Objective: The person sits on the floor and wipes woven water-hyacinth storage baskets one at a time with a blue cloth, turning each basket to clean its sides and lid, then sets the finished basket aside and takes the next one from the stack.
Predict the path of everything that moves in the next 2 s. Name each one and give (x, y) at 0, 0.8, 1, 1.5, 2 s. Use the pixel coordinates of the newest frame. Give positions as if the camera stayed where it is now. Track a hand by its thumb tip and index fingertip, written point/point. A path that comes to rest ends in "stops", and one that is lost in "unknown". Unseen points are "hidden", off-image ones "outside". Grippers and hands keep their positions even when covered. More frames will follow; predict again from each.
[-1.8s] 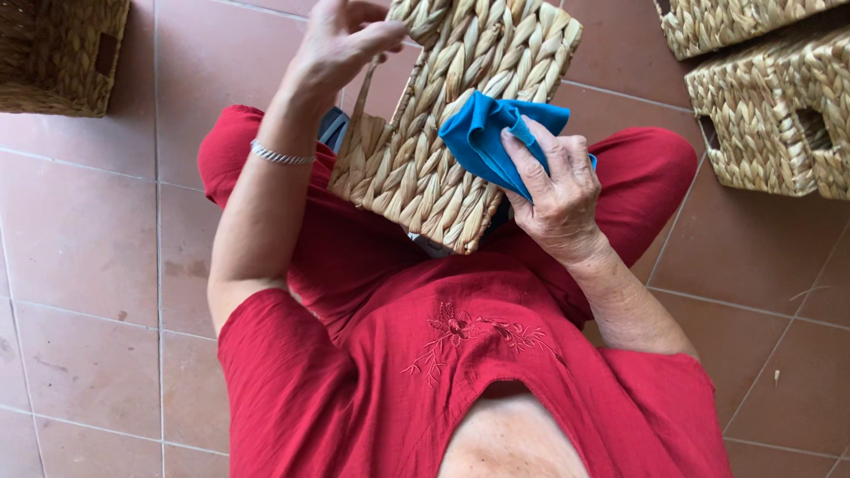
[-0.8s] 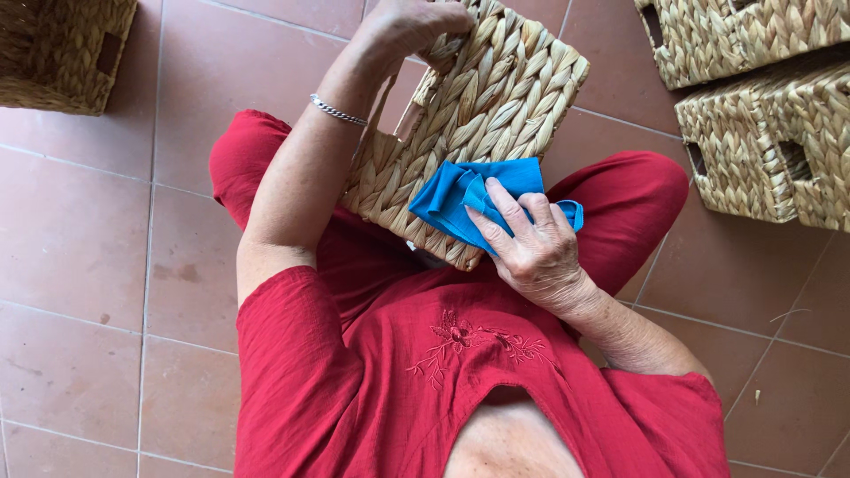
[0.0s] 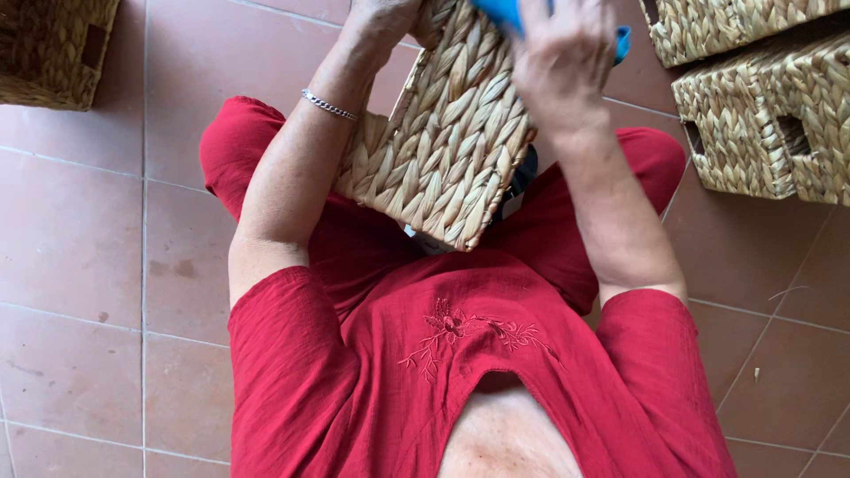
blue cloth: (449, 183) (441, 179) (439, 179) (556, 28) (638, 63)
woven water-hyacinth basket: (438, 126) (441, 128) (458, 106) (456, 120) (501, 90)
left hand: outside/(449, 0) outside/(436, 1) outside/(434, 2) outside outside/(443, 24)

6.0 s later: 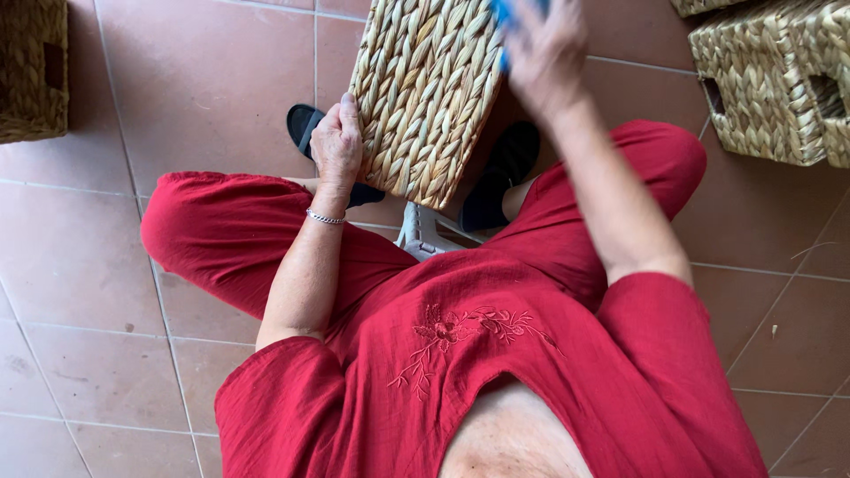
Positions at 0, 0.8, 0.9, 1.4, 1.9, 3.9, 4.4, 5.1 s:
blue cloth: (507, 16) outside outside outside (399, 142) hidden (428, 158) (470, 139)
woven water-hyacinth basket: (428, 86) (434, 56) (457, 38) (467, 18) (468, 2) (464, 79) (476, 57) (474, 63)
left hand: (346, 97)/(354, 114) (340, 86)/(358, 105) (338, 85)/(361, 100) (354, 64)/(372, 81) (335, 64)/(374, 79) (354, 75)/(399, 90) (335, 81)/(392, 88) (382, 80)/(394, 79)
right hand: (500, 58)/(485, 24) outside (459, 20)/outside outside (424, 159)/(393, 150) unknown

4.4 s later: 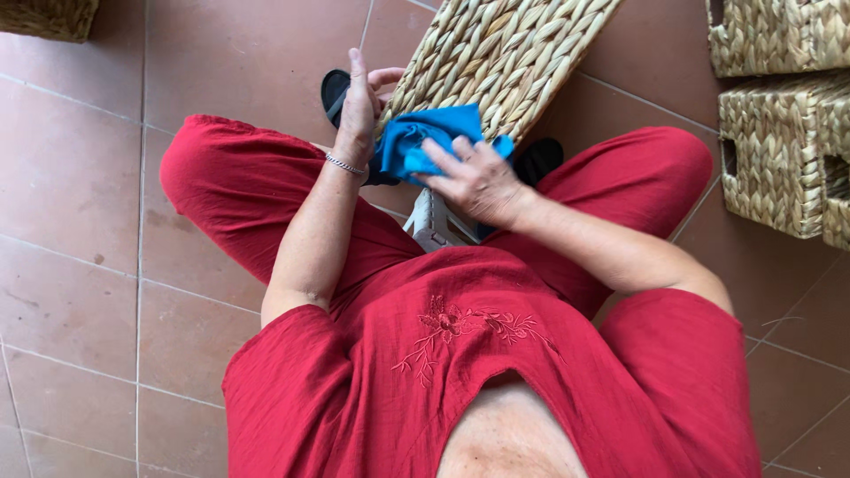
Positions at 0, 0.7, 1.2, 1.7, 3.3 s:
blue cloth: (428, 143) (472, 135) (629, 10) (666, 8) outside
woven water-hyacinth basket: (494, 60) (491, 66) (500, 59) (509, 49) (550, 47)
left hand: (353, 48)/(408, 71) (400, 59)/(412, 62) outside outside (421, 38)/(441, 48)
right hand: (444, 168)/(423, 161) (491, 161)/(462, 143) outside outside (594, 7)/outside

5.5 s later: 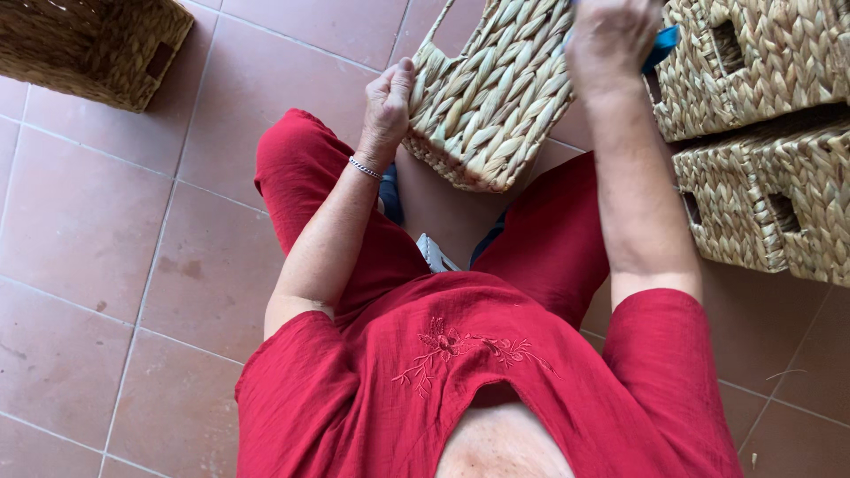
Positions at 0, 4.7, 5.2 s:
blue cloth: (660, 44) (819, 199) (777, 250)
woven water-hyacinth basket: (502, 86) (138, 116) (138, 116)
right hand: (598, 6)/outside outside outside

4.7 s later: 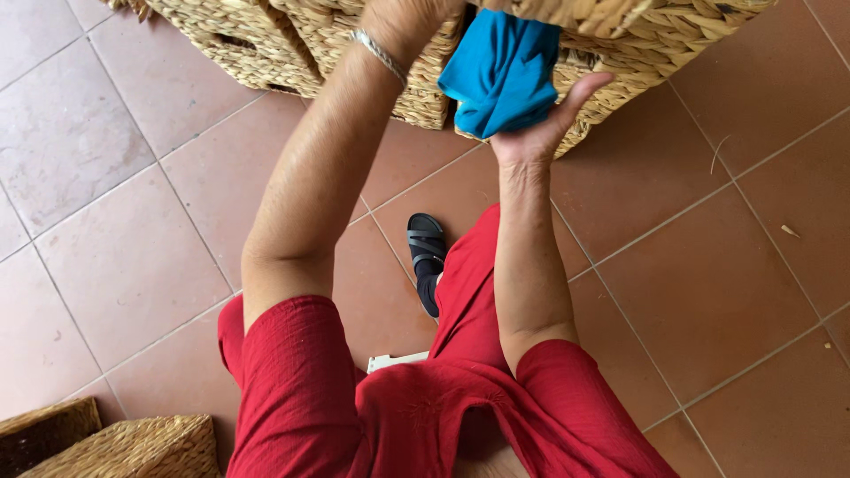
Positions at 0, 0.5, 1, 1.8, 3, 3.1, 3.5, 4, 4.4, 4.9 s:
blue cloth: (502, 73) (520, 128) (359, 246) (301, 284) hidden hidden (215, 266) (157, 128) (195, 247) (116, 173)
woven water-hyacinth basket: (558, 13) (560, 47) (142, 237) (204, 242) (224, 240) (222, 241) (201, 209) (215, 221) (186, 191) (205, 196)
right hand: (608, 79)/(530, 31) (610, 85)/(551, 26) (372, 170)/(318, 165) (348, 285)/(293, 264) unknown

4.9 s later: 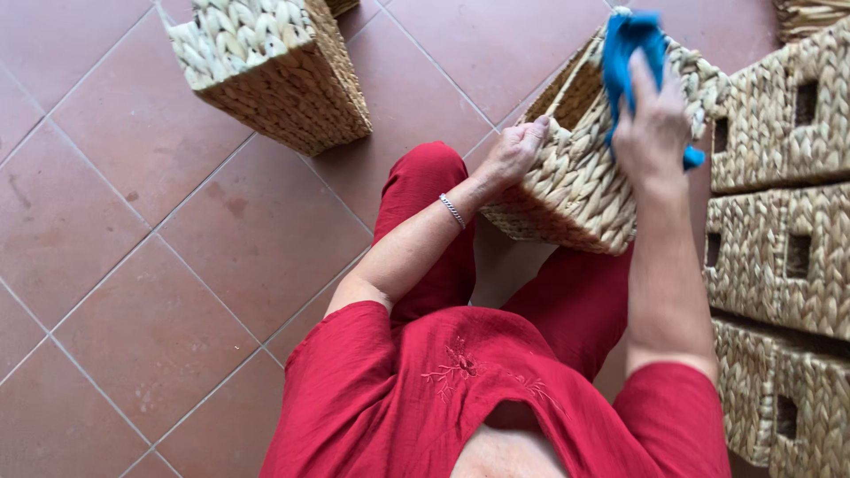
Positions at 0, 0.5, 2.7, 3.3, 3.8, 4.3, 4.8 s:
blue cloth: (632, 66) (628, 92) (582, 226) (591, 228) (599, 231) (633, 189) (547, 293)
woven water-hyacinth basket: (604, 146) (603, 135) (594, 194) (583, 201) (599, 196) (560, 210) (569, 229)
left hand: (548, 115)/(550, 144) (556, 111)/(560, 132) (538, 142)/(558, 155) (530, 150)/(548, 159) (537, 160)/(555, 170) (493, 180)/(514, 190) (548, 125)/(556, 140)
right hand: (627, 97)/(635, 57) (646, 126)/(638, 92) (583, 270)/(569, 242) unknown

